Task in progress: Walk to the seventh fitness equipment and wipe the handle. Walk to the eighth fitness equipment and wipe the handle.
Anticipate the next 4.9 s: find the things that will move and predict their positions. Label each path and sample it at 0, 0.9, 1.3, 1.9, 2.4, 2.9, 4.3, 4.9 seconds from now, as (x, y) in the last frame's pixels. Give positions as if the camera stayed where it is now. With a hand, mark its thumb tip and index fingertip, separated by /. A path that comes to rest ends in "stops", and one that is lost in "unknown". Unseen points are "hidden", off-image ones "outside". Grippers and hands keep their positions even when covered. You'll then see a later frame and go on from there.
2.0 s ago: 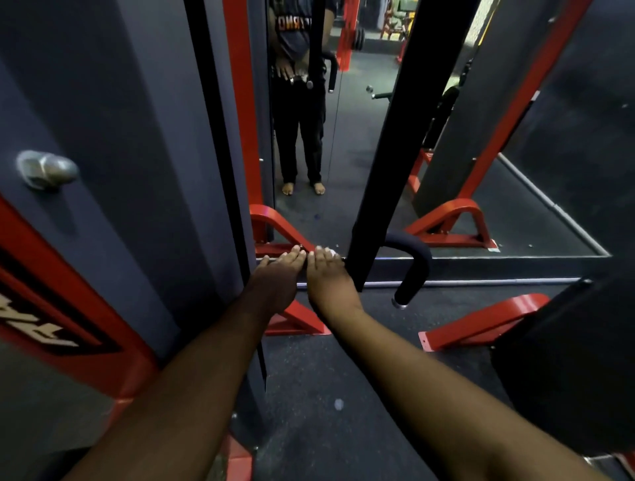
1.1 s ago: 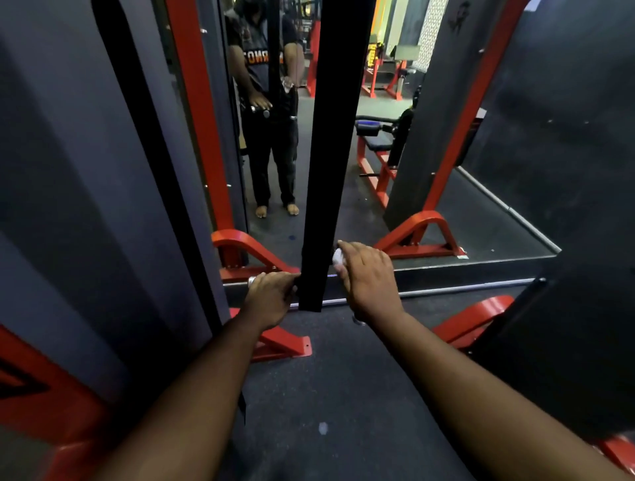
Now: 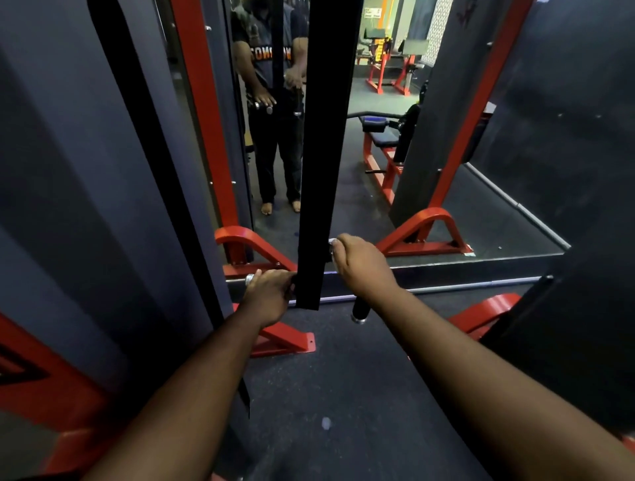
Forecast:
small white wipe: (332, 243) (364, 284) (358, 268) (364, 280) (389, 277) (382, 286) outside outside
left hand: (288, 287)/(297, 278) (289, 289)/(291, 285) (282, 294)/(288, 292) (287, 290)/(292, 283) (287, 287)/(294, 282) (290, 285)/(299, 275) outside/(418, 442) outside
right hand: (336, 239)/(342, 256) (379, 256)/(356, 278) (366, 254)/(355, 261) (384, 262)/(362, 271) (388, 291)/(390, 274) (389, 322)/(376, 291) outside outside

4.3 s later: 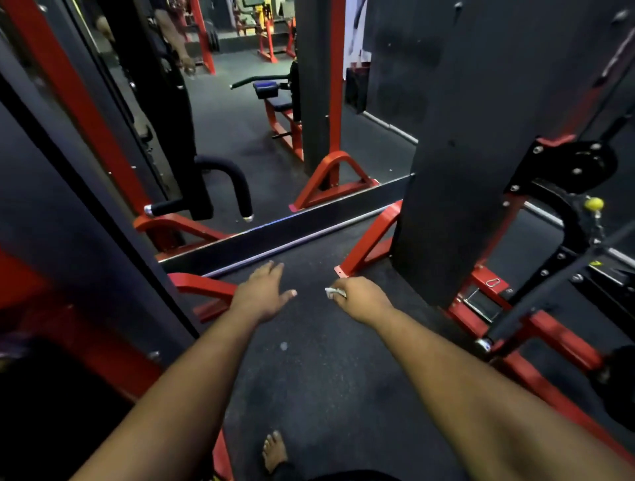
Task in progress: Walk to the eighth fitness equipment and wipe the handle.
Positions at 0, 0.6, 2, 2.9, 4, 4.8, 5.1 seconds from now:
small white wipe: (334, 293) (429, 341) (590, 297) (562, 268) (580, 252) (567, 266) (587, 252)
left hand: (295, 290)/(279, 260) (387, 344)/(380, 307) (544, 298)/(533, 274) (550, 294)/(535, 275) (549, 292)/(539, 273) stops
right hand: (330, 293)/(334, 293) (428, 345)/(424, 340) (592, 291)/(586, 292) (569, 278)/(553, 270) (591, 269)/(574, 255) (576, 284)/(559, 268) (588, 269)/(575, 255)

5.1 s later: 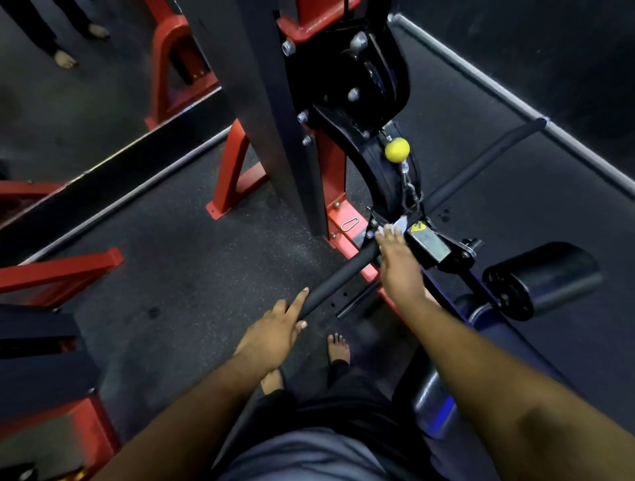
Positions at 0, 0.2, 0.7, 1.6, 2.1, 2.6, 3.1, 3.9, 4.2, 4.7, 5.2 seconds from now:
small white wipe: (395, 227) (369, 253) (369, 269) (359, 252) (354, 290) (354, 256) (358, 248) (365, 243) (392, 231) (373, 257) (361, 256)
right hand: (388, 256)/(380, 232) (370, 282)/(357, 258) (377, 272)/(374, 257) (385, 232)/(362, 241) (358, 284)/(350, 285) (346, 282)/(335, 268) (364, 269)/(350, 253) (333, 291)/(356, 248) (348, 248)/(387, 233) (340, 251)/(377, 254) (391, 227)/(367, 238)

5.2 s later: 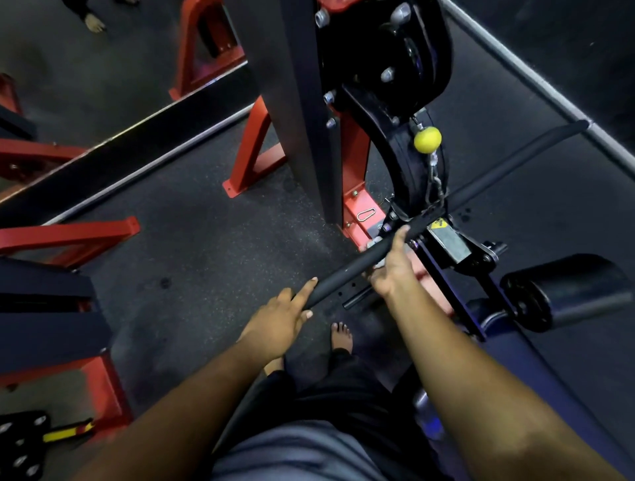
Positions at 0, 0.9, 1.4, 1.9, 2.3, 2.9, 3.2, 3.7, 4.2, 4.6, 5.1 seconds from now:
small white wipe: (376, 249) (353, 260) (378, 243) (379, 237) hidden hidden hidden hidden (382, 234) (373, 257) (341, 272)
left hand: (309, 309)/(310, 274) (308, 312)/(308, 275) (295, 318)/(294, 283) (285, 325)/(283, 291) (286, 328)/(285, 293) (288, 329)/(286, 294) (288, 329)/(287, 295) (288, 329)/(288, 295) (288, 329)/(287, 294) (287, 328)/(285, 294) (284, 326)/(283, 291)
right hand: (411, 222)/(385, 231) (386, 240)/(359, 246) (400, 221)/(383, 235) (384, 265)/(373, 238) (339, 281)/(354, 255) (356, 259)/(381, 248) (333, 293)/(350, 260) (343, 278)/(362, 248) (344, 276)/(373, 237) (333, 256)/(380, 260) (363, 244)/(351, 250)

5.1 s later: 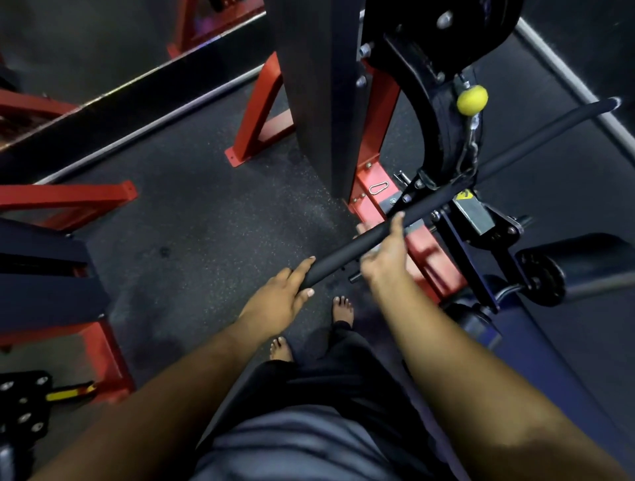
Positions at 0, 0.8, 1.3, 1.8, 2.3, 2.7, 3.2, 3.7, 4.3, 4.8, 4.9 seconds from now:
small white wipe: (367, 238) (321, 258) (320, 283) (349, 237) (399, 213) (369, 225) (390, 200) (367, 217) (366, 230) (336, 243) (330, 247)
left hand: (309, 288)/(308, 254) (278, 309)/(278, 279) (258, 320)/(259, 292) (256, 323)/(258, 293) (258, 323)/(257, 295) (258, 323)/(258, 295) (256, 322)/(257, 293) (254, 323)/(256, 294) (249, 326)/(250, 297) (239, 334)/(241, 306) (237, 336)/(240, 308)
right hand: (392, 209)/(377, 216) (339, 242)/(324, 252) (311, 271)/(306, 274) (350, 249)/(342, 235) (410, 232)/(403, 211) (372, 249)/(358, 229) (397, 221)/(387, 206) (368, 233)/(356, 224) (365, 242)/(361, 237) (334, 268)/(327, 250) (325, 268)/(323, 252)

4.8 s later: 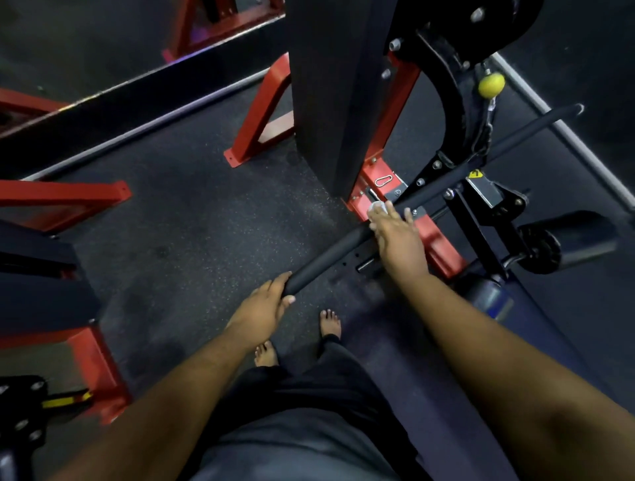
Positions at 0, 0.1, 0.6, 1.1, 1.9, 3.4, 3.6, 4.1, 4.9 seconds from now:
small white wipe: (378, 209) (373, 214) (417, 185) (392, 198) (381, 219) (411, 221) (364, 246) (325, 273) (315, 259)
left hand: (291, 296)/(287, 273) (290, 298)/(286, 275) (290, 297)/(285, 273) (290, 298)/(286, 272) (293, 304)/(287, 277) (292, 301)/(287, 276) (290, 298)/(285, 272) (285, 296)/(281, 268) (272, 308)/(270, 288)
right hand: (378, 232)/(369, 216) (369, 232)/(364, 219) (410, 197)/(407, 190) (386, 208)/(385, 203) (393, 226)/(390, 210) (404, 222)/(399, 216) (360, 246)/(358, 245) (326, 279)/(319, 274) (322, 279)/(297, 264)

